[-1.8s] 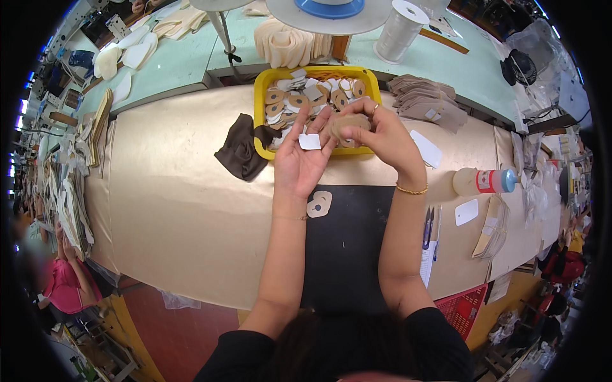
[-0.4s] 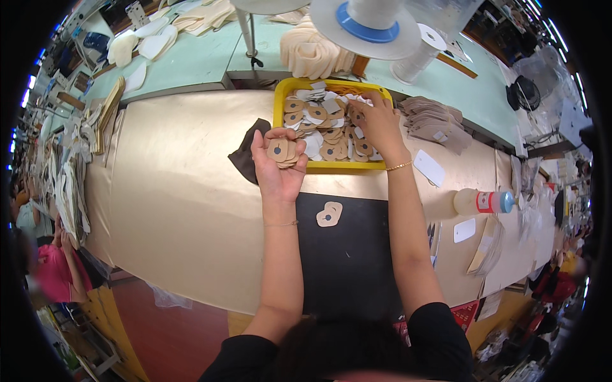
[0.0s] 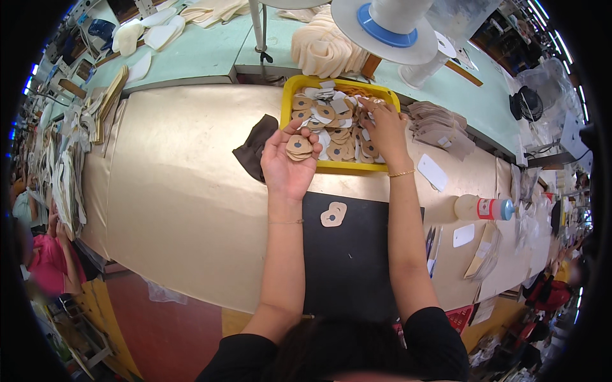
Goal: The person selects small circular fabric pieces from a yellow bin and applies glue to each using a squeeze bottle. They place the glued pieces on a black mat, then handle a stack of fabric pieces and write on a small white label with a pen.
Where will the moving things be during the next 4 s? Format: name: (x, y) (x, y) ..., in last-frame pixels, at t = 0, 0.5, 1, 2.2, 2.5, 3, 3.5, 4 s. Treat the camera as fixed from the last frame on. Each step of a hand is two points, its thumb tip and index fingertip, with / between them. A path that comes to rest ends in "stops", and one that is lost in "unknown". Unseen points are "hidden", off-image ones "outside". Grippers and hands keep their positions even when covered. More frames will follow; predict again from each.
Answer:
stack of tan fabric pieces: (299, 147) (300, 146) (293, 147) (276, 150) stops
left hand: (282, 128)/(298, 117) (281, 125)/(302, 120) (271, 127)/(297, 117) (252, 136)/(266, 126) (250, 130)/(269, 118) (258, 126)/(277, 113) (248, 133)/(272, 119) (251, 132)/(274, 117)
right hand: (367, 122)/(361, 101) (368, 124)/(358, 106) (368, 110)/(367, 105) (305, 105)/(305, 95) (309, 114)/(314, 107) (287, 129)/(293, 116) (347, 157)/(344, 134) (355, 153)/(343, 133)

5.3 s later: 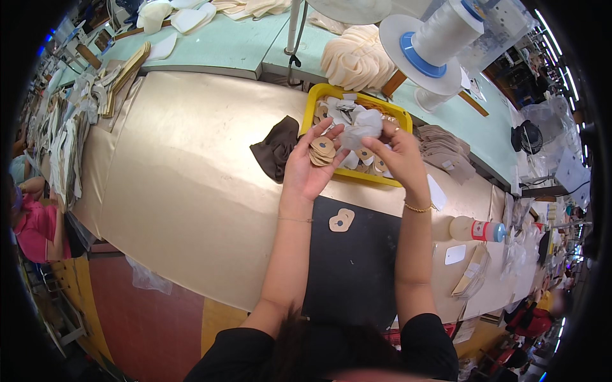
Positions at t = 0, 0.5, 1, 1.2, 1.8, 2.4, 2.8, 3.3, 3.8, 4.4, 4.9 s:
glue squeeze bottle with red band and blue cap: (476, 230) (476, 230) (476, 230) (476, 230) (476, 230) (476, 230) (476, 230) (476, 230) (476, 230) (476, 223) (460, 262)
stack of tan fabric pieces: (321, 151) (331, 154) (338, 145) (338, 148) (338, 149) (358, 214) (375, 274) (375, 266) (368, 251) (364, 252) (363, 257)
small pale square scrap: hidden hidden hidden hidden hidden hidden (512, 219) (470, 227) (418, 233) stops
left hand: (311, 129)/(329, 120) (320, 129)/(333, 122) (321, 128)/(333, 117) (326, 131)/(340, 118) (327, 132)/(337, 123) (363, 205)/(372, 186) (380, 271)/(389, 261) (380, 263)/(386, 254) (376, 252)/(378, 239) (374, 252)/(375, 241) (371, 258)/(374, 250)
right hand: (364, 140)/(365, 132) (342, 143)/(345, 124) (344, 154)/(338, 132) (348, 155)/(341, 135) (375, 209)/(377, 197) (464, 252)/(468, 249) (506, 228)/(510, 225) (488, 236)/(488, 227) (433, 245)/(442, 231) (483, 223)/(472, 204) (421, 266)/(440, 250)

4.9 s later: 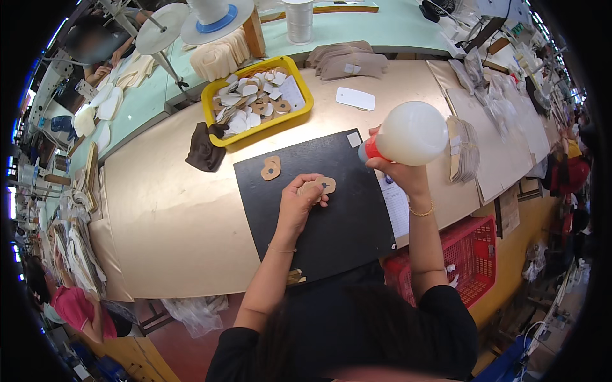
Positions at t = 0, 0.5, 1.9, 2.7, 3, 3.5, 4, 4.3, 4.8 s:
glue squeeze bottle with red band and blue cap: (405, 137) (387, 134) (394, 139) (418, 114) (398, 104) (433, 127) (430, 153) (432, 159) (428, 160)
stack of tan fabric pieces: (314, 189) (306, 187) (301, 186) (318, 193) (315, 194) (312, 192) (314, 193) (311, 186) (311, 188)
left hand: (320, 186)/(322, 178) (313, 183)/(312, 174) (310, 180)/(308, 172) (334, 190)/(332, 183) (336, 191)/(333, 185) (333, 187)/(331, 183) (334, 187)/(334, 185) (331, 179)/(329, 177) (331, 181)/(329, 179)
right hand: (363, 163)/(374, 137) (354, 153)/(367, 141) (357, 153)/(369, 140) (431, 117)/(406, 108) (424, 95)/(386, 91) (420, 158)/(401, 109) (381, 184)/(384, 122) (404, 200)/(380, 141) (394, 213)/(382, 147)

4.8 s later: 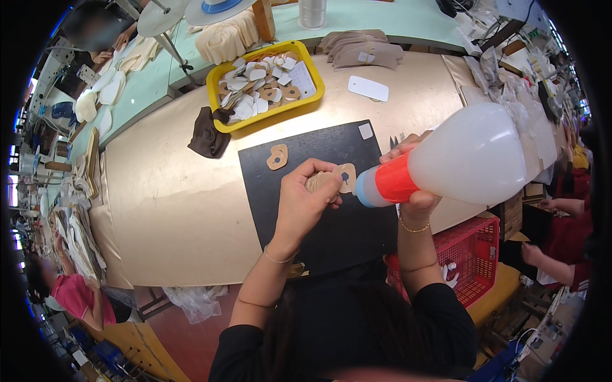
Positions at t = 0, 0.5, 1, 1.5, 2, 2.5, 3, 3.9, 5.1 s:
glue squeeze bottle with red band and blue cap: (447, 162) (449, 160) (457, 154) (439, 148) (426, 178) (447, 164) (436, 162) (439, 145) (444, 147)
stack of tan fabric pieces: (320, 181) (319, 181) (243, 165) (293, 182) (306, 179) (304, 180) (311, 186) (281, 157) (296, 177)
tan fabric piece with dark dot: (345, 178) (342, 176) (279, 154) stops
tan fabric piece with dark dot: hidden hidden hidden (314, 174) (325, 173) (320, 174) (333, 183) (299, 156) (292, 156)
left hand: (341, 175)/(339, 173) (335, 175)/(333, 173) (257, 153)/(254, 152) (313, 176)/(311, 169) (326, 174)/(321, 167) (323, 176)/(321, 167) (331, 182)/(329, 176) (297, 154)/(293, 153) (311, 174)/(309, 167)
right hand: (408, 216)/(398, 143) (432, 202)/(407, 143) (448, 190)/(422, 139) (420, 186)/(397, 124) (385, 214)/(386, 143) (424, 195)/(415, 130) (405, 197)/(389, 134) (393, 177)/(406, 128) (400, 178)/(403, 128)

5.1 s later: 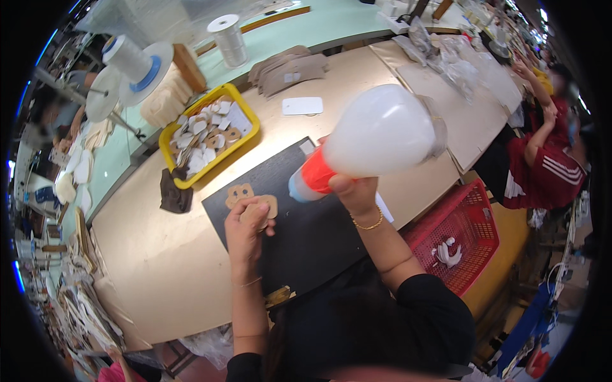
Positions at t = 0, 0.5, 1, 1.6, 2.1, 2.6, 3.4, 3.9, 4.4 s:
glue squeeze bottle with red band and blue cap: (368, 141) (362, 156) (369, 161) (355, 174) (364, 159) (358, 158) (341, 169) (347, 164) (365, 157)
stack of tan fabric pieces: (252, 211) (268, 213) (267, 215) (265, 212) (207, 216) (244, 224) (268, 225) (263, 218) (253, 193)
tan fabric piece with dark dot: (268, 205) (284, 205) (281, 204) (278, 200) (224, 205) stops
tan fabric piece with dark dot: hidden hidden hidden hidden hidden (254, 208) (287, 215) (281, 206) (269, 179)
left hand: (264, 205)/(262, 199) (283, 203)/(282, 197) (280, 201)/(277, 202) (278, 198)/(274, 202) (215, 201)/(215, 203) (252, 212)/(251, 200) (283, 218)/(285, 215) (276, 209)/(282, 203) (263, 189)/(258, 183)
right hand: (327, 188)/(327, 137) (325, 202)/(320, 144) (337, 208)/(328, 142) (323, 224)/(316, 165) (347, 200)/(338, 148) (337, 203)/(329, 140) (310, 217)/(300, 157) (314, 216)/(310, 166) (344, 206)/(339, 153)

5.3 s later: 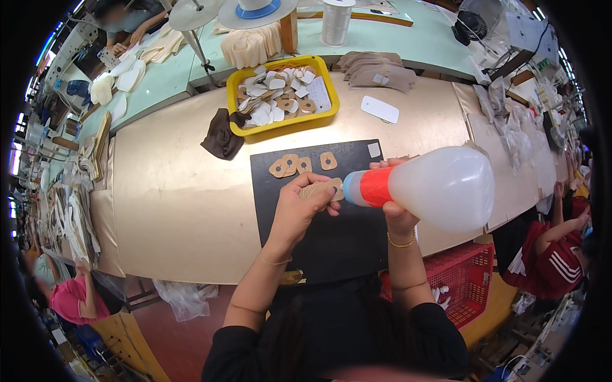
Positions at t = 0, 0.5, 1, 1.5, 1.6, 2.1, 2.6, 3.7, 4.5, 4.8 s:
glue squeeze bottle with red band and blue cap: (424, 188) (449, 184) (432, 186) (432, 179) (437, 179) (442, 180) (440, 181) (446, 191) (426, 201) (440, 193)
stack of tan fabric pieces: (315, 192) (316, 195) (320, 197) (321, 198) (318, 198) (292, 165) (305, 191) (317, 194) (308, 190) (252, 168)
tan fabric piece with dark dot: (335, 189) (337, 194) (340, 199) (341, 199) (337, 198) (314, 166) stops
tan fabric piece with dark dot: hidden hidden hidden hidden hidden hidden hidden (335, 180) (329, 175) (271, 162)
left hand: (332, 188)/(329, 183) (334, 193)/(334, 184) (341, 195)/(335, 192) (340, 199)/(335, 197) (337, 196)/(333, 194) (304, 163)/(299, 157) (319, 185)/(320, 174) (333, 183)/(324, 182) (323, 177)/(313, 178) (264, 161)/(260, 162)
right hand: (383, 216)/(391, 158) (424, 208)/(428, 151) (391, 232)/(398, 152) (398, 209)/(402, 149) (406, 205)/(412, 149) (411, 203)/(419, 153) (412, 209)/(417, 150) (415, 228)/(416, 153) (382, 231)/(392, 170) (417, 221)/(414, 164)

